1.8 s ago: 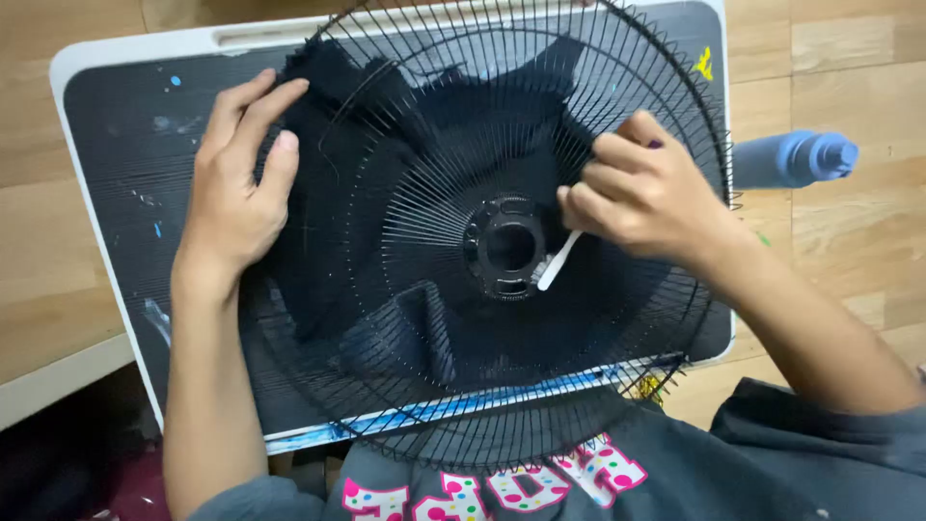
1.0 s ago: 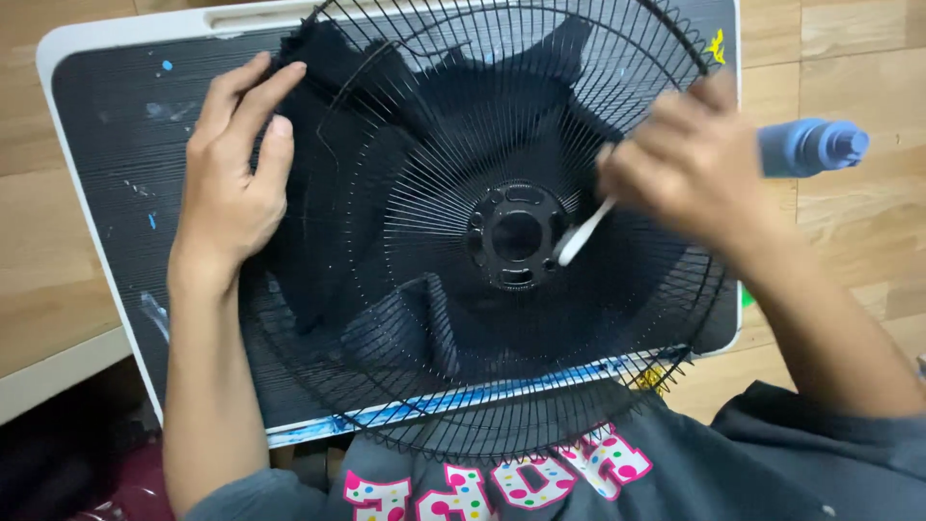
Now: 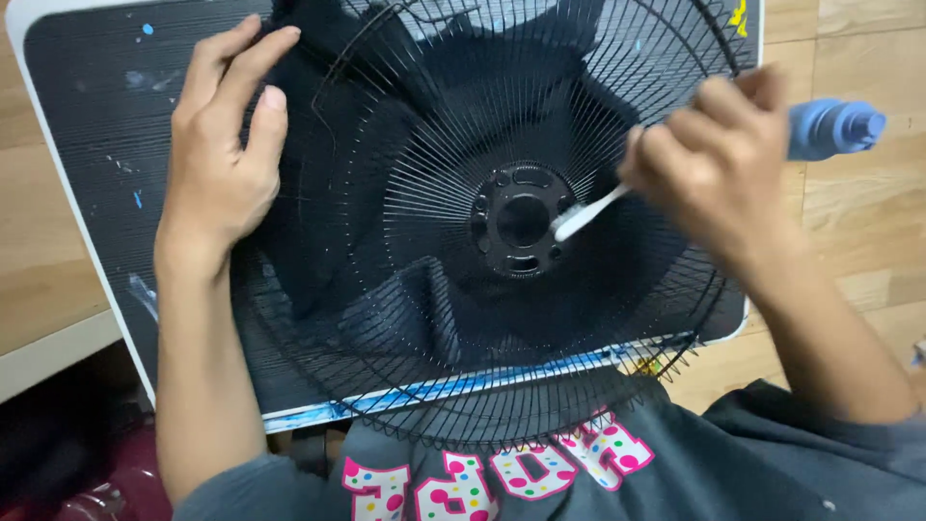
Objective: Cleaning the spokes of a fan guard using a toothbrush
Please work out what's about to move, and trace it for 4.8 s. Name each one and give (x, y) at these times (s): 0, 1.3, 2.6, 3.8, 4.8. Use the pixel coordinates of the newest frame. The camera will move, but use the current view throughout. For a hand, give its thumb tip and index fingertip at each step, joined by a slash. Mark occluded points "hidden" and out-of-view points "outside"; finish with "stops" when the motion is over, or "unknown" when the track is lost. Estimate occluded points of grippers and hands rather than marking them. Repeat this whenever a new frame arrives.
white toothbrush: (613, 195) (545, 182) (504, 148) (458, 135) (452, 241)
right hand: (635, 113)/(675, 162) (561, 96)/(601, 144) (521, 48)/(558, 104) (482, 36)/(506, 81) (423, 179)/(471, 197)

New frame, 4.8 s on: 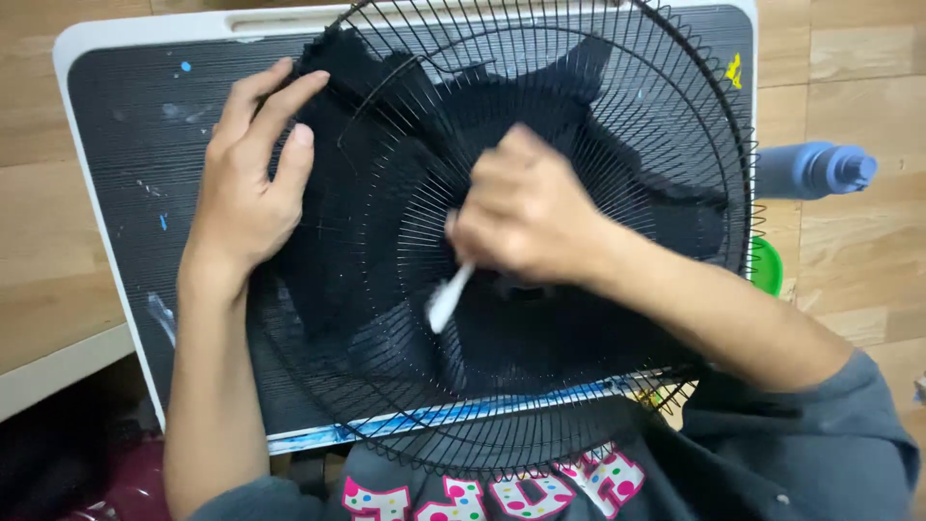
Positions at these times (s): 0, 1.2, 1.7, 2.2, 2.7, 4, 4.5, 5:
white toothbrush: (464, 272) (470, 239) (471, 158) (435, 255) (431, 256) (467, 115) (441, 183) (433, 134)
right hand: (440, 213)/(484, 231) (452, 179)/(490, 197) (477, 76)/(509, 110) (425, 183)/(466, 217) (422, 184)/(466, 217) (471, 88)/(493, 116) (480, 74)/(509, 121) unknown

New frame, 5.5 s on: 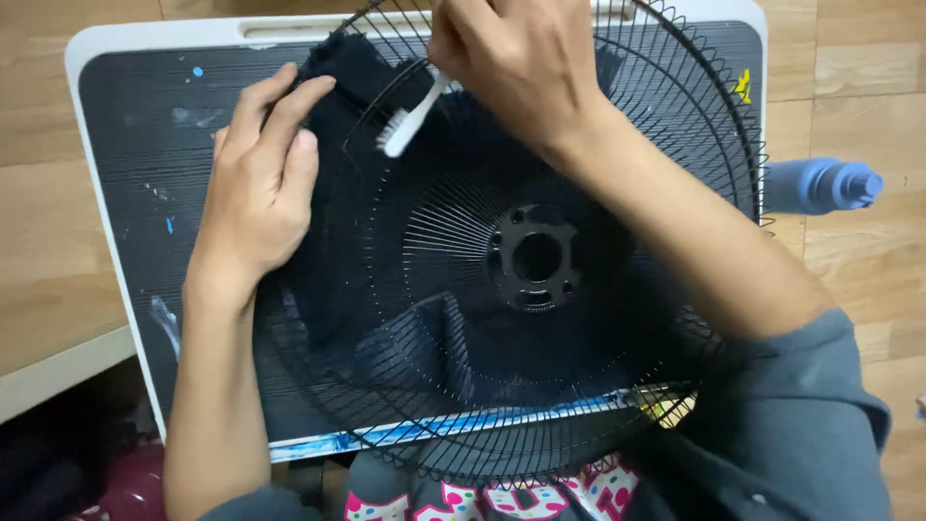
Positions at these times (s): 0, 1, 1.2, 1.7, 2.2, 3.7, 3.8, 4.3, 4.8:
white toothbrush: (433, 95) (399, 242) (378, 226) (396, 172) (412, 160) (396, 303) (391, 207) (401, 283) (419, 338)
black wire fan guard: (535, 256) (528, 263) (526, 256) (524, 265) (520, 259) (509, 268) (513, 266) (516, 266) (533, 252)
left hand: (303, 138)/(324, 85) (302, 143)/(323, 88) (301, 139)/(322, 85) (305, 141)/(321, 86) (296, 134)/(318, 83) (297, 135)/(314, 107) (298, 131)/(302, 133) (300, 133)/(320, 84) (300, 132)/(321, 82)
right hand: (435, 42)/(444, 61) (364, 156)/(397, 181) (379, 129)/(401, 150) (378, 135)/(418, 141) (378, 117)/(409, 142) (354, 232)/(385, 220) (365, 154)/(407, 169) (355, 221)/(392, 216) (350, 297)/(387, 288)

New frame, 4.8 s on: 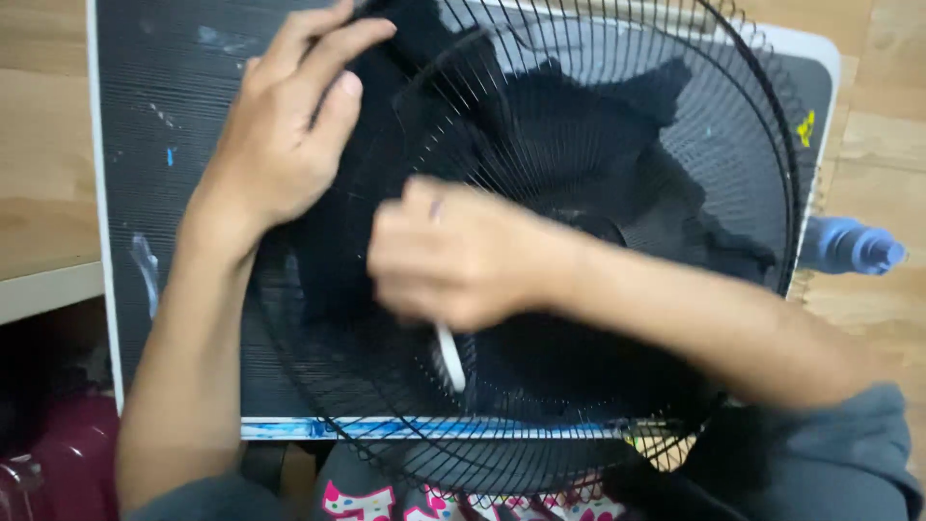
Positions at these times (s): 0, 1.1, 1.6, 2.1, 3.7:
white toothbrush: (444, 333) (479, 214) (475, 271) (471, 303) (516, 268)
left hand: (349, 83)/(382, 32) (353, 79)/(387, 27) (351, 84)/(384, 33) (350, 84)/(384, 33) (349, 80)/(349, 78)
right hand: (378, 275)/(416, 272) (452, 139)/(486, 158) (436, 197)/(470, 193) (443, 227)/(475, 228) (452, 222)/(506, 232)

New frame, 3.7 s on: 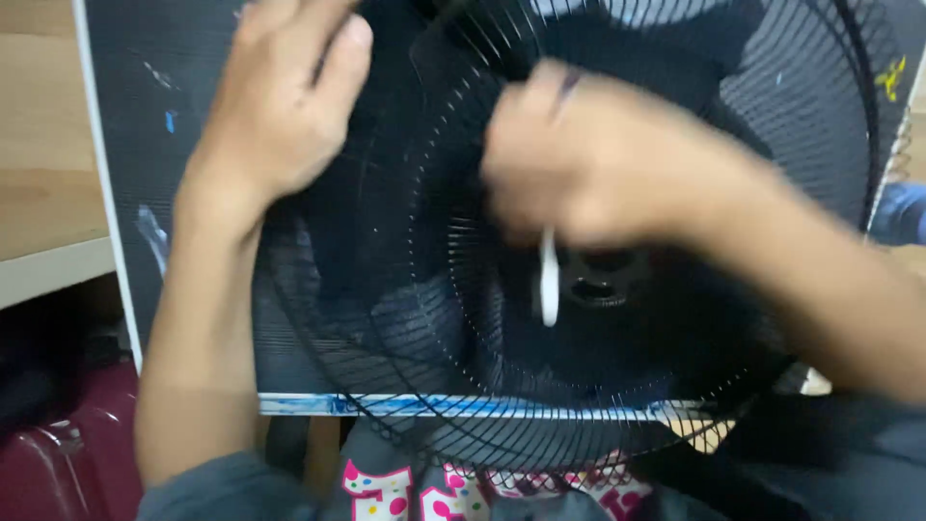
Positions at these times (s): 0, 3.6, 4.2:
white toothbrush: (548, 250) (616, 64) (847, 311)
left hand: (359, 30)/(359, 28) (369, 28)/outside (378, 29)/outside
right hand: (477, 197)/(538, 209) outside (841, 344)/(870, 330)

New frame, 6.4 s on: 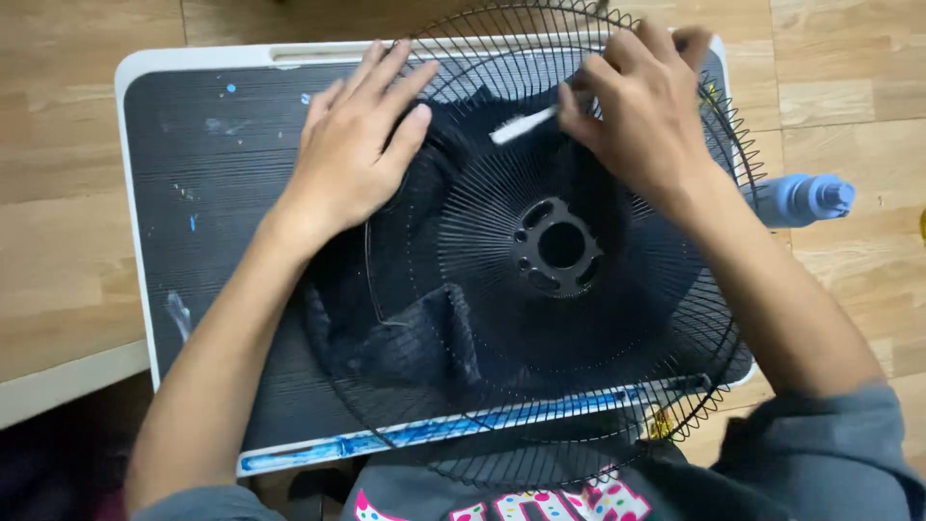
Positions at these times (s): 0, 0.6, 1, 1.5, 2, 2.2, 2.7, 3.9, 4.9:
white toothbrush: (547, 114) (478, 195) (540, 108) (525, 111) (502, 122) (458, 209) hidden (775, 337) (605, 178)
black wire fan guard: (560, 247) (557, 264) (562, 260) (558, 262) (558, 256) (547, 266) (559, 261) stops
left hand: (426, 113)/(435, 66) (429, 109)/(432, 61) (425, 102)/(439, 56) (423, 106)/(437, 60) (422, 102)/(438, 58) (421, 103)/(435, 59) (421, 98)/(438, 55) stops
right hand: (558, 84)/(592, 90) (502, 131)/(503, 141) (556, 69)/(560, 105) (520, 80)/(524, 111) (504, 95)/(517, 126) (484, 126)/(509, 162) unknown

